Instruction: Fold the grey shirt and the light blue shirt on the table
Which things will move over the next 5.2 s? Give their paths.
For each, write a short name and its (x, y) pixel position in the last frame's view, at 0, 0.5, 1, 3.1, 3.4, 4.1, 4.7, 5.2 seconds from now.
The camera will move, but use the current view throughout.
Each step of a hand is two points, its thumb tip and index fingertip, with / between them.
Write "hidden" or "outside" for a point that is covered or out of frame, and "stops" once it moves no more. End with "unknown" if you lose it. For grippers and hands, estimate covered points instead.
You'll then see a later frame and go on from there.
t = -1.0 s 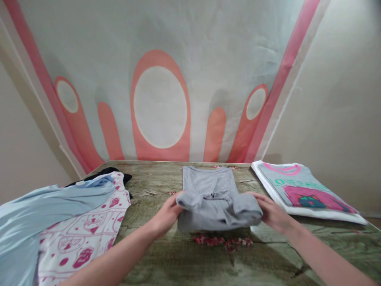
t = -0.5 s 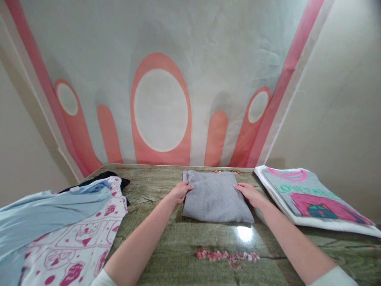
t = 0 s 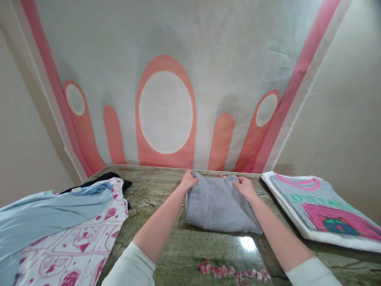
grey shirt: (219, 204) (219, 203) (217, 202) (219, 239) (219, 239) (217, 226) (215, 229) (214, 228)
left hand: (200, 177)/(196, 173) (195, 177)/(190, 170) (193, 178)/(197, 176) outside/(210, 285) outside/(208, 267) (205, 219)/(197, 216) (195, 217)/(194, 218) (197, 215)/(197, 219)
right hand: (234, 180)/(233, 180) (239, 179)/(240, 176) (242, 178)/(241, 176) unknown

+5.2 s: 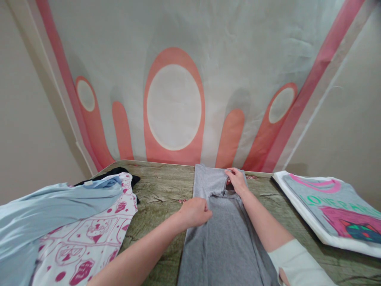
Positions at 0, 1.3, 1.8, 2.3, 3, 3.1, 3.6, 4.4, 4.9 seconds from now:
grey shirt: (224, 226) (229, 228) (222, 219) (222, 224) (224, 226) (223, 225) stops
left hand: (206, 212)/(206, 216) (238, 207)/(225, 191) (208, 184)/(210, 184) (202, 187)/(202, 179) (224, 196)/(223, 185) (227, 200)/(226, 187) (223, 192)/(225, 186) (219, 185)/(221, 178) (222, 193)/(228, 182)
right hand: (226, 170)/(225, 170) (219, 171)/(217, 165) (223, 177)/(221, 176) (229, 181)/(225, 177) (234, 196)/(235, 196) (232, 197)/(231, 195) (224, 195)/(225, 189) (227, 185)/(229, 189) (227, 194)/(225, 192)

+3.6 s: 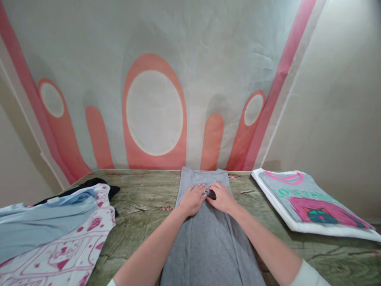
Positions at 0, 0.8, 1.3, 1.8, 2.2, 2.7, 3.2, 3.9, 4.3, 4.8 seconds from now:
grey shirt: (207, 229) (207, 228) (207, 226) (206, 221) (208, 221) stops
left hand: (206, 196)/(208, 189) (202, 189)/(204, 182) (206, 196)/(211, 185) (199, 179)/(200, 180) (194, 177)/(195, 179) (200, 181)/(200, 180) (212, 189)/(213, 186) (213, 193)/(215, 187) (201, 176)/(201, 174) (199, 185)/(203, 176)
right hand: (207, 198)/(209, 193) (210, 188)/(212, 191) (210, 197)/(209, 195) (215, 187)/(212, 186) (224, 184)/(222, 183) (214, 187)/(211, 180) (220, 172)/(219, 176) (209, 174)/(210, 173) (205, 179)/(204, 176) (221, 174)/(219, 171)

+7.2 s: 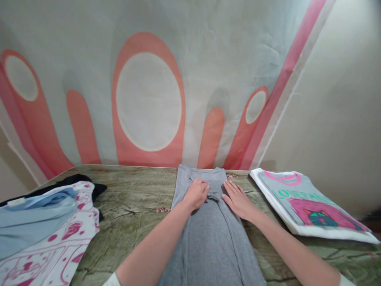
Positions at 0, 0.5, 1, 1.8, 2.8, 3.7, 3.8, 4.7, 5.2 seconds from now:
grey shirt: (207, 225) (207, 229) (206, 230) (204, 226) (206, 228) (206, 226) (206, 226) (206, 219) (207, 234)
left hand: (209, 187)/(211, 190) (205, 184)/(206, 185) (199, 184)/(200, 184) (207, 186)/(204, 191) (195, 182)/(197, 182) (199, 189)/(203, 189) (200, 189)/(204, 189) (203, 186)/(201, 179) (184, 181)/(184, 174)
right hand: (222, 196)/(222, 184) (225, 214)/(219, 199) (228, 224)/(221, 219) (222, 209)/(216, 208) (213, 201)/(209, 199) (215, 201)/(210, 199) (215, 200)/(211, 199) (221, 175)/(224, 170) (219, 182)/(221, 174)

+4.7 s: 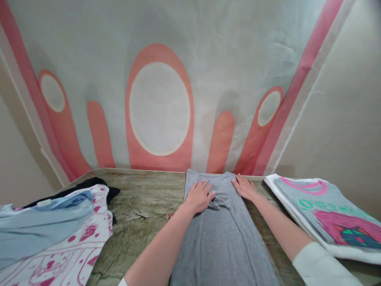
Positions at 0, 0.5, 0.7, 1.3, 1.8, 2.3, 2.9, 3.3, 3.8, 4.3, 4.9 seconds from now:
grey shirt: (218, 227) (219, 245) (219, 245) (219, 245) (219, 245) (222, 271) outside outside (221, 266) (221, 260) (221, 260)
left hand: (214, 192)/(212, 184) (194, 186)/(193, 179) (200, 187)/(199, 178) (212, 231)/(206, 211) (223, 273)/(215, 239) (241, 269)/(246, 251) unknown
right hand: (233, 180)/(236, 175) (230, 188)/(233, 180) (230, 193)/(230, 183) (260, 255)/(251, 227) outside/(254, 269) outside/(257, 275) outside/(259, 282) outside/(259, 284) outside outside outside

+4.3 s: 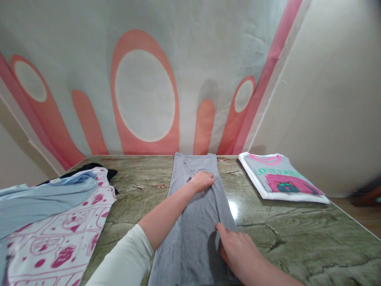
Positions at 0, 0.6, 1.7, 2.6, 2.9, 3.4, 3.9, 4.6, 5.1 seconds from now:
left hand: (210, 182)/(211, 184) (207, 179)/(209, 180) (210, 184)/(210, 176) (210, 191)/(210, 185) (213, 186)/(208, 178) (214, 197)/(215, 186) (194, 208)/(199, 199) (177, 240)/(185, 219) (180, 242)/(187, 223)
right hand: (231, 244)/(220, 236) (229, 243)/(221, 240) (225, 241)/(218, 235) (223, 202)/(218, 191) (223, 203)/(218, 192) (223, 204)/(218, 191) (223, 207)/(218, 194) (197, 216)/(189, 206) (220, 210)/(215, 203)

